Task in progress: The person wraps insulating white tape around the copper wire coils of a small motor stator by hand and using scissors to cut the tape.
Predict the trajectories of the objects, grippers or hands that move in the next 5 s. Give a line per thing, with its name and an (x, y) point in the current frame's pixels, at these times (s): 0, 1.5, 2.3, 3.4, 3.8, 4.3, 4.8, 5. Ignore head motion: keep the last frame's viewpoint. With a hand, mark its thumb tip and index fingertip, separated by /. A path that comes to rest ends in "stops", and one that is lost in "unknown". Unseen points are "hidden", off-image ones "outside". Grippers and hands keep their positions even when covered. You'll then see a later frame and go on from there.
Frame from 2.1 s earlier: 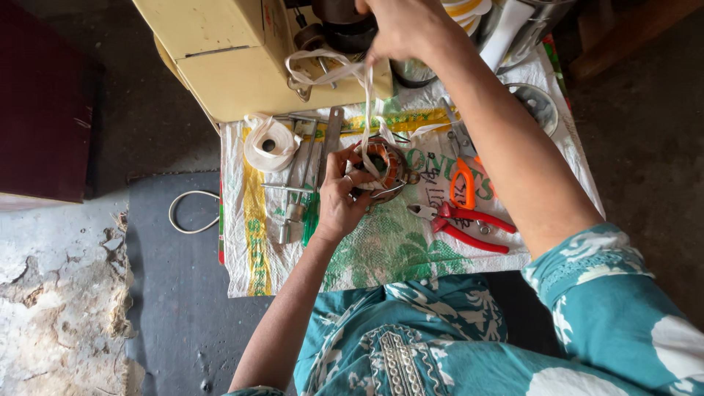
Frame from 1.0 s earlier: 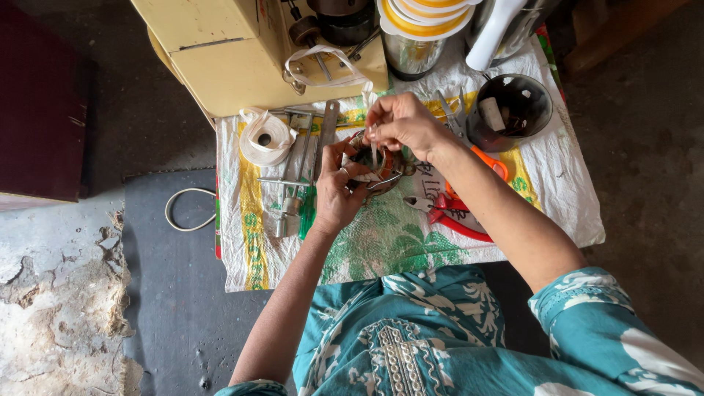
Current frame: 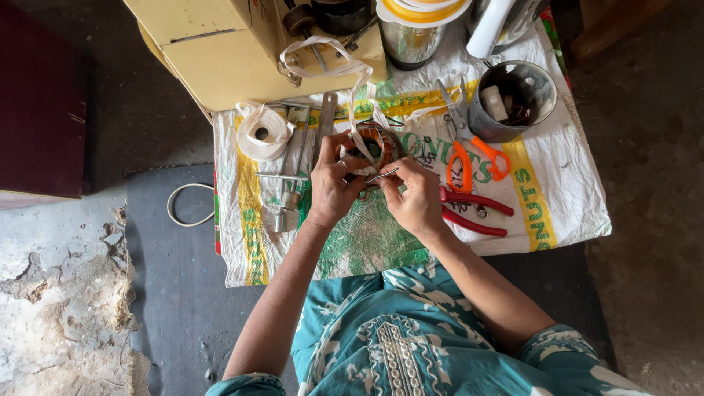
long strip of white insulating tape: (355, 90) (356, 98) (339, 104) (335, 102) stops
right hand: (382, 177)/(385, 173) (382, 192)/(389, 175) (386, 200)/(390, 195) (387, 179)/(386, 180) (398, 179)/(394, 182) (400, 202)/(396, 191) (387, 199)/(385, 194) (390, 202)/(388, 191)

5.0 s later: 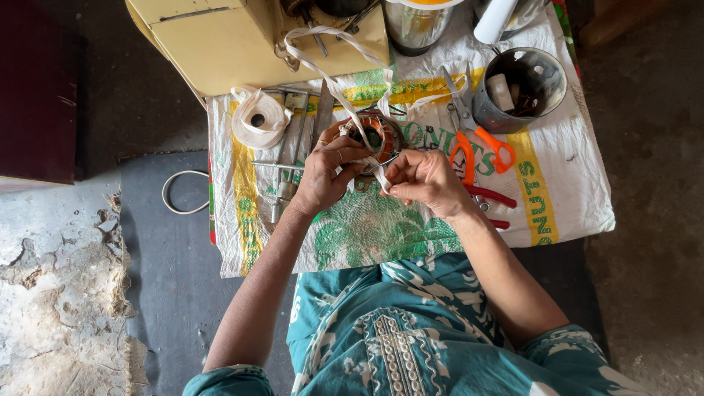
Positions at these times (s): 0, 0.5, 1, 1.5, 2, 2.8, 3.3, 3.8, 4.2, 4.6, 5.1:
right hand: (393, 191)/(391, 180) (386, 199)/(395, 183) (394, 191)/(390, 183) (390, 194)/(389, 183) (401, 191)/(397, 180) (372, 186)/(385, 176) (383, 170)/(384, 179) (382, 174)/(387, 184) (383, 170)/(383, 174) (383, 171)/(373, 167) (388, 185)/(389, 183)

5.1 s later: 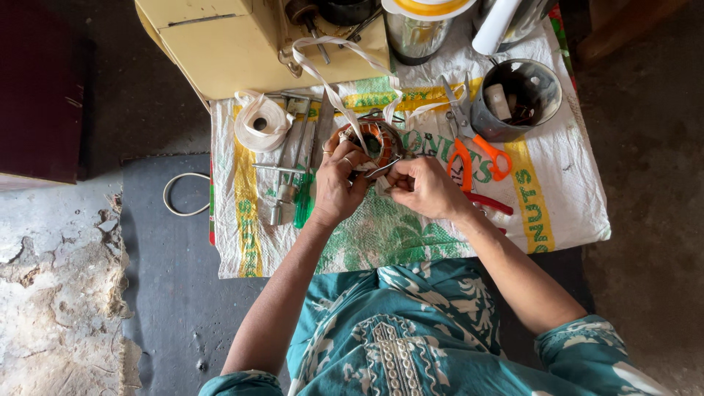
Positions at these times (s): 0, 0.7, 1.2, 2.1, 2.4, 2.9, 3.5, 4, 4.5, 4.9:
small motor stator with copper coils: (373, 147) (372, 144) (375, 147) (375, 162) (375, 161) (377, 152) (376, 152) (378, 150) stops
long strip of white insulating tape: (334, 98) (337, 91) (342, 92) (344, 94) (347, 93) (344, 87) (351, 87) stops
right hand: (390, 190)/(391, 189) (401, 181)/(404, 170) (406, 193)/(411, 187) (374, 140)/(371, 143) (370, 133)/(374, 137) (354, 93)/(359, 100) (376, 98)/(375, 81) (387, 181)/(390, 174) (392, 178)/(386, 176) (394, 174)/(397, 182)

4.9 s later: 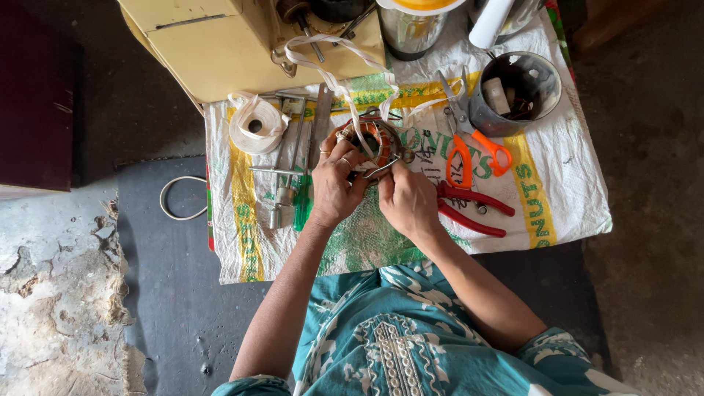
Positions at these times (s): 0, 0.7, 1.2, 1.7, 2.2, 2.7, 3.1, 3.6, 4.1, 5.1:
small motor stator with copper coils: (372, 146) (365, 160) (367, 161) (368, 162) (368, 169) (370, 166) (374, 166) (367, 161) stops
left hand: (362, 176)/(364, 158) (366, 174)/(364, 161) (367, 176)/(365, 161) (367, 178)/(369, 160) (367, 185)/(374, 168) (358, 165)/(364, 162) (366, 151)/(369, 144) (357, 138)/(356, 136) (345, 124)/(352, 126) (359, 136)/(361, 137)
right hand: (388, 175)/(392, 182) (380, 146)/(372, 143) (368, 139)/(355, 145) (346, 137)/(354, 137) (341, 142)/(350, 139) (352, 144)/(362, 135) (352, 135)/(361, 130) (367, 164)/(375, 148) (365, 160)/(371, 153) (369, 148)/(376, 150)

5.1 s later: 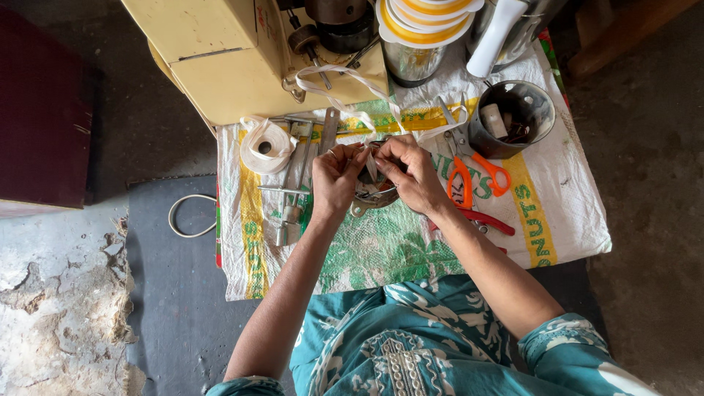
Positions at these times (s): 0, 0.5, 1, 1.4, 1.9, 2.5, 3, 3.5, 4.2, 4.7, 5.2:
left hand: (365, 153)/(367, 154) (365, 152)/(367, 153) (364, 152)/(365, 154) (376, 175)/(360, 146) (378, 177)/(358, 144) (370, 162)/(362, 137) (360, 204)/(321, 155) (378, 191)/(365, 168) (373, 193)/(364, 177) (376, 182)/(341, 159) (378, 184)/(345, 160)
right hand: (375, 165)/(382, 167) (374, 171)/(380, 167) (374, 172)/(375, 166) (374, 169)/(382, 166) (374, 165)/(380, 167) (373, 181)/(371, 168) (368, 174)/(374, 171) stops

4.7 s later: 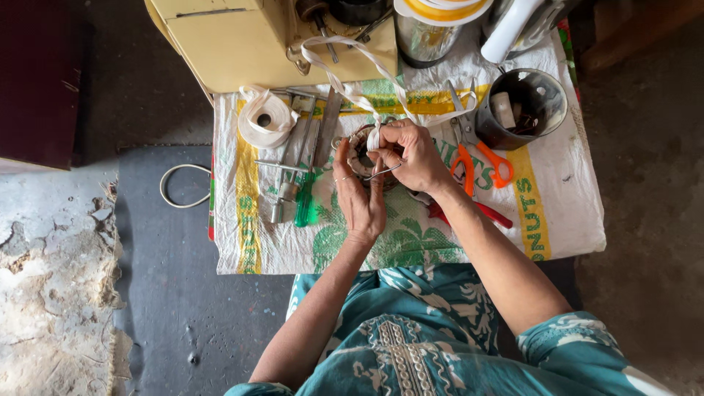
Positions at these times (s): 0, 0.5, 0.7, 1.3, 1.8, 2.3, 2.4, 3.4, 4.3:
left hand: (379, 170)/(345, 145) (381, 173)/(348, 145) (384, 174)/(350, 146) (388, 188)/(353, 166) (374, 187)/(375, 167) (374, 189)/(378, 172) (375, 190)/(377, 169) (370, 187)/(378, 172) (383, 187)/(380, 178)

